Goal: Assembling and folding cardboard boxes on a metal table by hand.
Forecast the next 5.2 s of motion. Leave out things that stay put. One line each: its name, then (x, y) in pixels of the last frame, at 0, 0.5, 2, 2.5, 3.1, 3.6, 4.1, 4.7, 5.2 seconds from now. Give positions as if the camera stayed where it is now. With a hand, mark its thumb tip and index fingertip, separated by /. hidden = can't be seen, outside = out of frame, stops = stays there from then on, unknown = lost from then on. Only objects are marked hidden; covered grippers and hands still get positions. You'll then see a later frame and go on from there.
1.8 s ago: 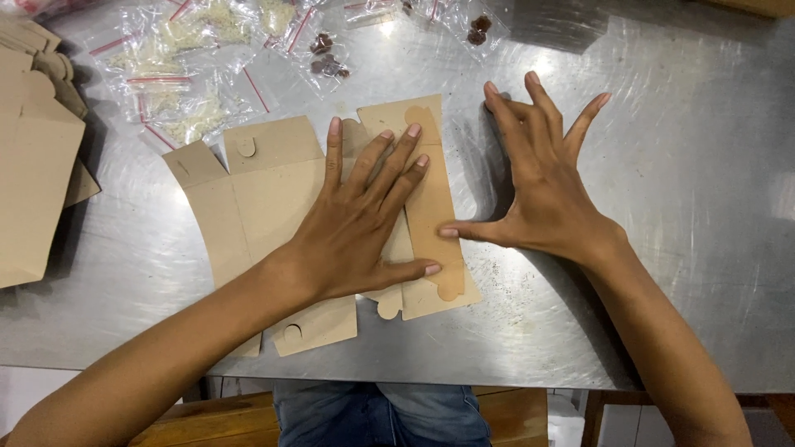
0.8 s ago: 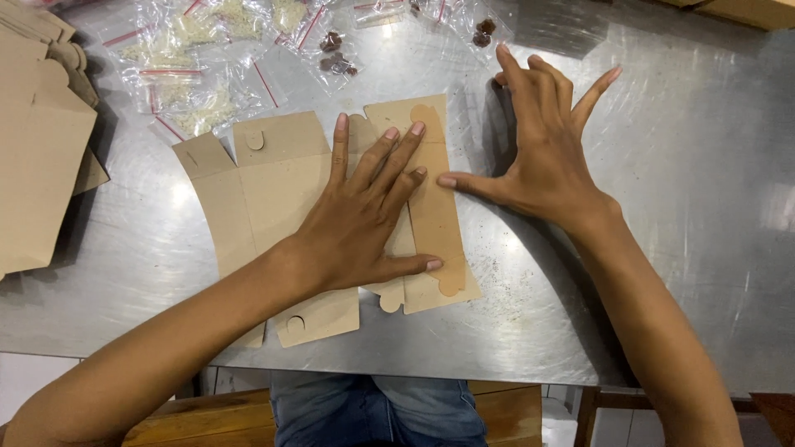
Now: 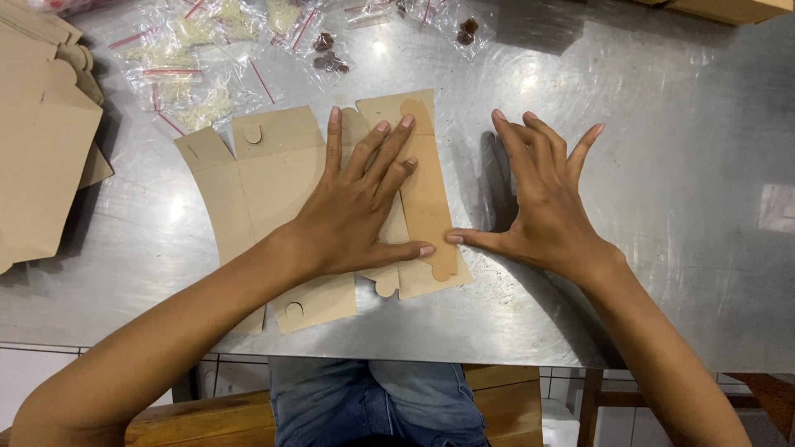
flat die-cut cardboard box blank: (329, 211) (327, 209) (331, 211) (339, 215) (344, 222) (368, 168) (357, 191) (355, 182) (351, 182)
left hand: (436, 255)/(413, 163) (436, 253)/(411, 165) (437, 255)/(414, 162) (437, 258)/(414, 158) (469, 265)/(416, 185) (428, 298)/(465, 237) (439, 368)/(426, 281) (477, 355)/(448, 270) (489, 352)/(447, 265)
right hand: (448, 243)/(498, 115) (432, 190)/(483, 68) (444, 228)/(492, 113) (448, 235)/(498, 122) (458, 116)/(469, 80) (563, 186)/(544, 185) (491, 262)/(468, 259) (469, 280)/(465, 216) (455, 259)/(455, 157)

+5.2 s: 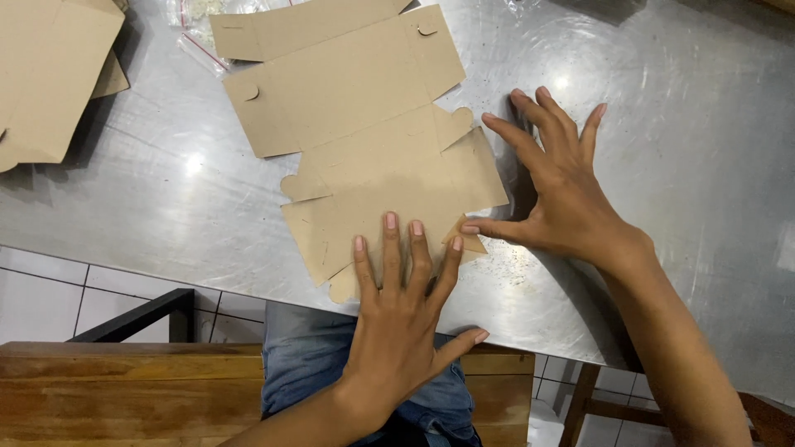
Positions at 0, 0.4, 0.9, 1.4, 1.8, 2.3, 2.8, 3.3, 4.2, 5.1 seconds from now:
left hand: (489, 333)/(459, 235) (490, 331)/(461, 233) (491, 332)/(466, 237) (489, 334)/(465, 238) (492, 334)/(463, 236) (491, 335)/(464, 236) (489, 334)/(463, 241) (357, 327)/(321, 294) (365, 291)/(369, 288) (373, 295)/(349, 225)
right hand: (468, 232)/(484, 120) (462, 225)/(487, 107) (479, 244)/(512, 107) (474, 238)/(516, 102) (461, 223)/(513, 101) (464, 225)/(506, 102) (482, 257)/(498, 118) (456, 242)/(465, 157) (454, 258)/(385, 264) (445, 253)/(382, 262)

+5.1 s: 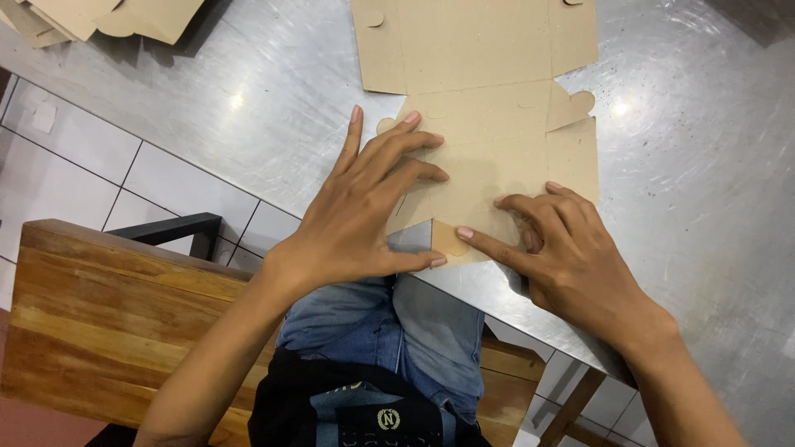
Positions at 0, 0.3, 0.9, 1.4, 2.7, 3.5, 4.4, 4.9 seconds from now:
flat die-cut cardboard box blank: (482, 106) (481, 112) (480, 111) (480, 108) (485, 99) (495, 103) (491, 87) (486, 90)
left hand: (449, 260)/(444, 184) (446, 225)/(441, 185) (448, 253)/(442, 185) (445, 264)/(442, 189) (449, 270)/(455, 188) (434, 259)/(448, 247) (448, 195)/(431, 177) (487, 202)/(539, 179)
right hand: (520, 239)/(464, 230) (531, 241)/(465, 231) (533, 236)/(465, 231) (532, 238)/(465, 230) (537, 243)/(471, 230) (587, 245)/(569, 222) (567, 183)/(597, 188) (575, 186)/(568, 178)

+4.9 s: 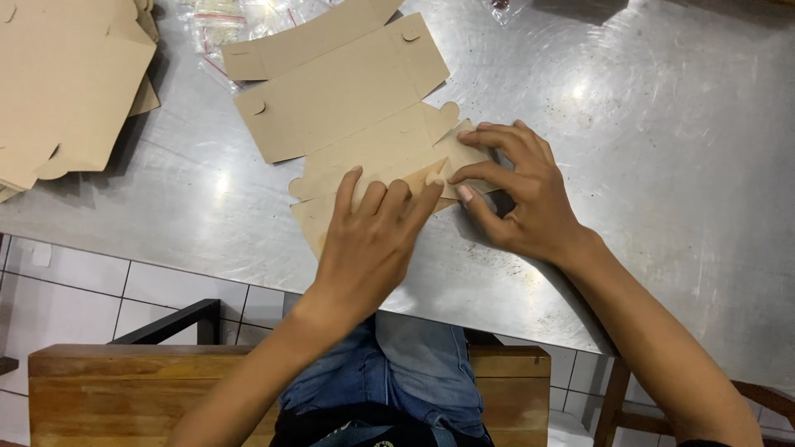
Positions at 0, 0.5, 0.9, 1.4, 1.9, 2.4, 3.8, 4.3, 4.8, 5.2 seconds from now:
left hand: (401, 220)/(433, 189) (420, 244)/(439, 198) (443, 248)/(439, 188) (457, 251)/(445, 189) (461, 249)/(445, 190) (459, 251)/(443, 188) (456, 255)/(442, 195) (447, 255)/(435, 197) (335, 262)/(317, 229) (346, 266)/(328, 220)
right hand: (461, 187)/(455, 182) (447, 169)/(452, 126) (443, 156)/(456, 124) (450, 181)/(457, 121) (454, 195)/(459, 123) (440, 165)/(458, 116) (446, 194)/(455, 118) (432, 153)/(446, 112) (443, 153)/(437, 144) (427, 193)/(410, 191)

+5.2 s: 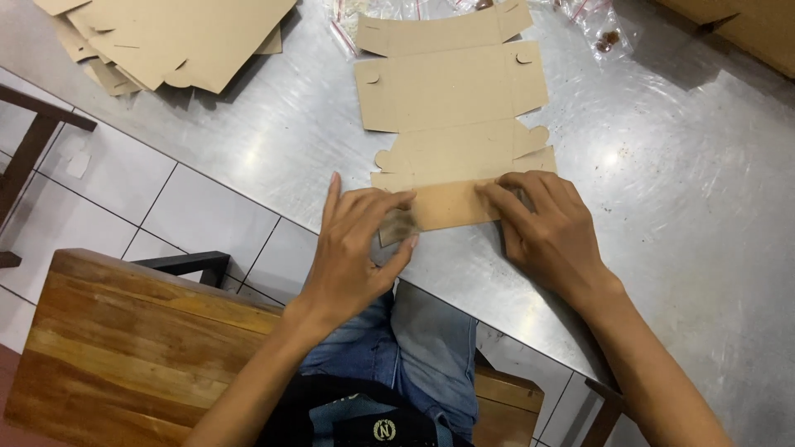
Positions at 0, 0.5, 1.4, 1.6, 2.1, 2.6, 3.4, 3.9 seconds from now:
left hand: (413, 242)/(413, 196) (411, 213)/(419, 179) (433, 219)/(418, 154) (426, 211)/(418, 155) (419, 208)/(417, 152) (429, 223)/(421, 152) (414, 190)/(416, 149) (443, 228)/(430, 186)
right hand: (500, 199)/(485, 193) (454, 243)/(438, 200) (453, 239)/(435, 198) (452, 238)/(435, 198) (453, 239)/(435, 198) (454, 239)/(436, 198) (453, 240)/(436, 199) (523, 214)/(537, 151)

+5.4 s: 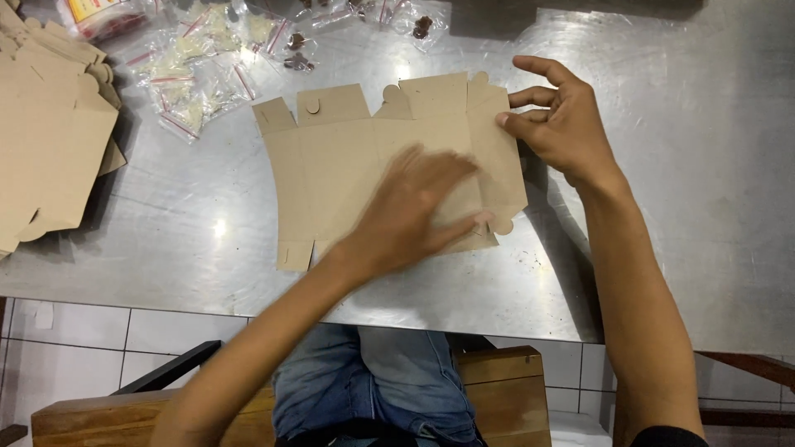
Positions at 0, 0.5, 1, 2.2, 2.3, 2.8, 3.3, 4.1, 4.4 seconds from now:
flat die-cut cardboard box blank: (391, 171) (393, 167) (373, 171) (339, 175) (336, 175) (338, 170) (335, 174) (347, 171) (348, 170)
left hand: (486, 219)/(479, 167) (417, 204)/(401, 148) (402, 201)/(399, 150) (417, 206)/(407, 135) (398, 165)/(392, 114) (384, 216)/(390, 120) (361, 157)/(359, 92) (401, 232)/(374, 104) (399, 229)/(382, 145)
right hand: (500, 118)/(512, 62) (504, 93)/(501, 59) (429, 73)/(421, 38) (366, 137)/(365, 84) (357, 153)/(356, 103) (370, 174)/(345, 140) (365, 202)/(354, 148) (403, 184)/(452, 65) (399, 150)/(448, 41)

